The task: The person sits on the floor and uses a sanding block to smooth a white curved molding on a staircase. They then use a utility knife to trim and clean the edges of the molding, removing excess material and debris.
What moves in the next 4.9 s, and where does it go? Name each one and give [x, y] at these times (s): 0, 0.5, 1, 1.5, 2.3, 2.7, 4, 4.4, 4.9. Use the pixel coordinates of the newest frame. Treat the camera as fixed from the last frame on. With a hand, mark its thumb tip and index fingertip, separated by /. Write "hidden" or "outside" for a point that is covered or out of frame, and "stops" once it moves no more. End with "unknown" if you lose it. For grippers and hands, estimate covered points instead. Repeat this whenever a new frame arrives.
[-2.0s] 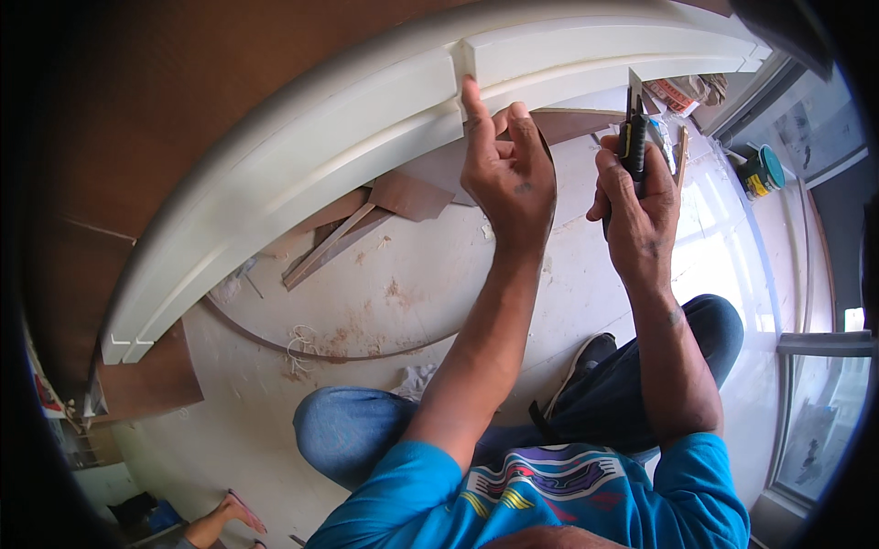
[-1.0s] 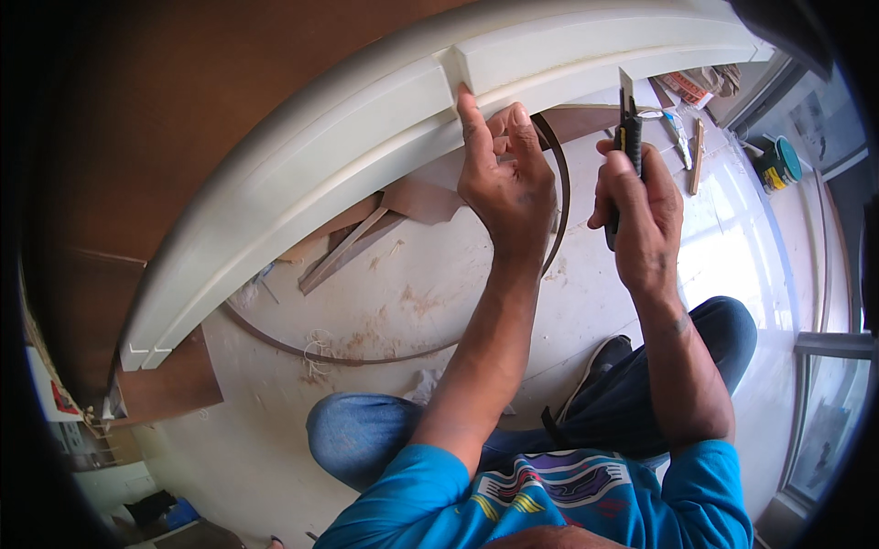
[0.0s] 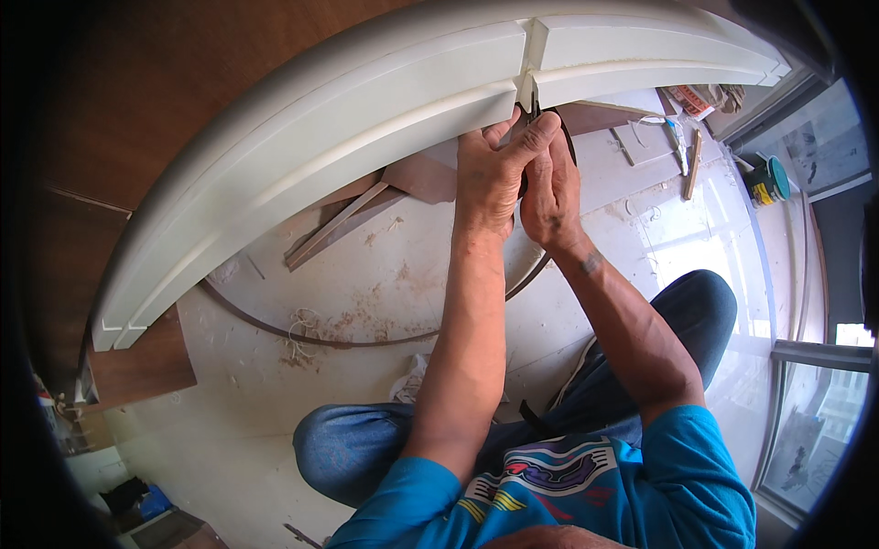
black utility knife: [534, 121] [543, 105] [548, 101] [544, 99] [575, 142] [615, 175] [648, 164] [639, 160] [641, 160]
left hand: [547, 118]/[523, 110] [555, 101]/[538, 101] [561, 101]/[541, 103] [558, 101]/[543, 105] [481, 133]/[491, 139] [565, 100]/[520, 85] [566, 97]/[552, 105] [589, 98]/[559, 80] [558, 41]/[528, 23]
right hand: [536, 140]/[522, 140] [545, 132]/[527, 132] [554, 128]/[539, 151] [550, 126]/[537, 141] [580, 151]/[562, 153] [644, 147]/[608, 147] [673, 137]/[637, 135] [663, 137]/[626, 135] [663, 137]/[625, 135]

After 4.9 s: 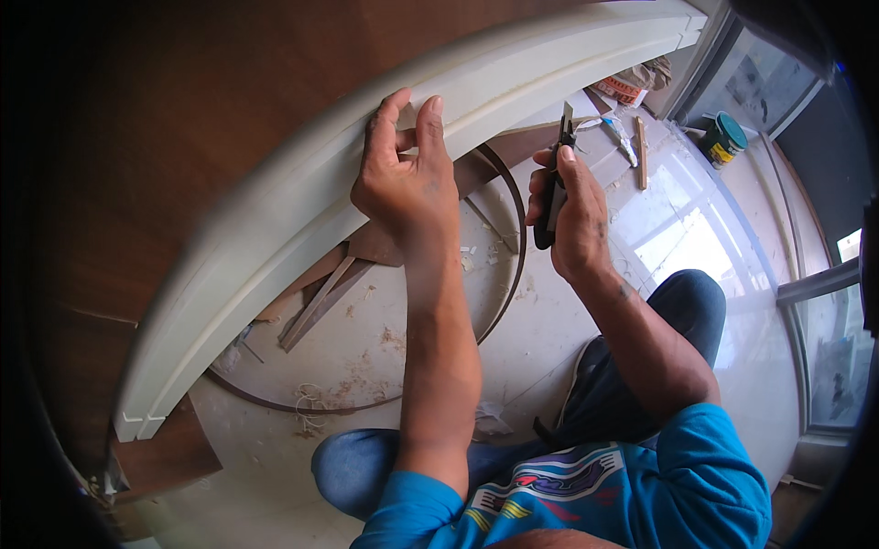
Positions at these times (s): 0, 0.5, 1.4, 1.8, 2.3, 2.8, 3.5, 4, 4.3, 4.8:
black utility knife: [555, 178] [567, 174] [636, 144] [615, 157] [632, 98] [644, 110] [630, 66] [600, 64] [619, 77] [629, 78]
left hand: [434, 101]/[407, 93] [423, 96]/[422, 110] [470, 61]/[449, 62] [551, 114]/[550, 108] [583, 132]/[576, 108] [531, 113]/[543, 119] [559, 164]/[565, 166] [484, 139]/[498, 148] [471, 142]/[494, 145] [425, 134]/[477, 123]
right hand: [567, 149]/[536, 159] [584, 142]/[548, 154] [667, 108]/[628, 110] [637, 115]/[599, 122] [612, 92]/[608, 108] [657, 75]/[638, 81] [606, 45]/[600, 64] [575, 37]/[570, 53] [592, 49]/[589, 58] [600, 58]/[598, 63]

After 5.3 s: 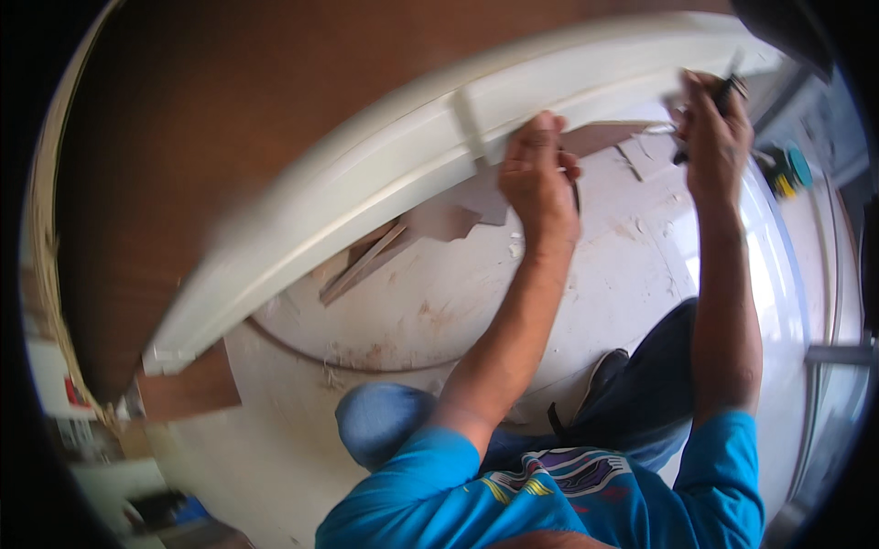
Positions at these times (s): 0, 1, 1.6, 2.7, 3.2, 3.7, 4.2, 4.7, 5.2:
black utility knife: [714, 102] [720, 113] [720, 109] [671, 93] [696, 79] [727, 89] [653, 107] [285, 170] [280, 233]
left hand: [537, 115]/[548, 118] [535, 120]/[539, 128] [533, 110]/[542, 122] [584, 189]/[580, 179] [671, 202]/[592, 108] [658, 189]/[659, 175] [617, 181]/[571, 135] [248, 196]/[255, 204] [182, 299]/[205, 274]
right hand: [692, 78]/[686, 78] [693, 73]/[696, 84] [691, 75]/[690, 83] [645, 44]/[649, 63] [662, 63]/[657, 72] [712, 54]/[711, 65] [614, 99]/[608, 77] [326, 203]/[319, 148] [348, 236]/[308, 239]

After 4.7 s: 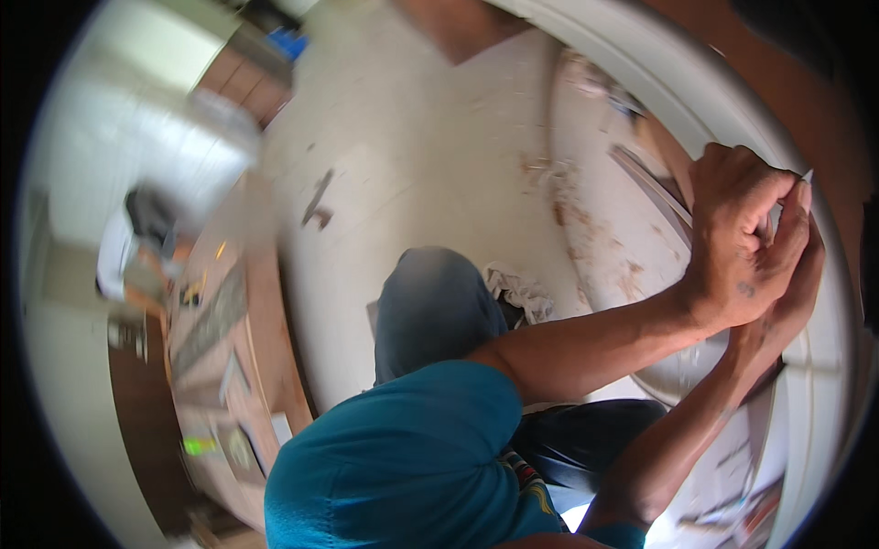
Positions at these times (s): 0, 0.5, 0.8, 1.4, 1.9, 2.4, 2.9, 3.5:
black utility knife: [797, 206] [745, 183] [743, 231] [719, 197] [599, 90] [623, 130] [606, 80] [571, 87]
left hand: [792, 187]/[790, 198] [698, 89]/[713, 107] [711, 146]/[718, 163] [545, 35]/[550, 25] outside [588, 23]/outside [593, 14]/outside [565, 10]/outside
right hand: [768, 231]/[796, 211] [741, 245]/[712, 178] [757, 246]/[745, 179] [695, 161]/[720, 169] [581, 85]/[608, 75] [600, 106]/[623, 110] [597, 65]/[613, 65] [556, 84]/[579, 75]

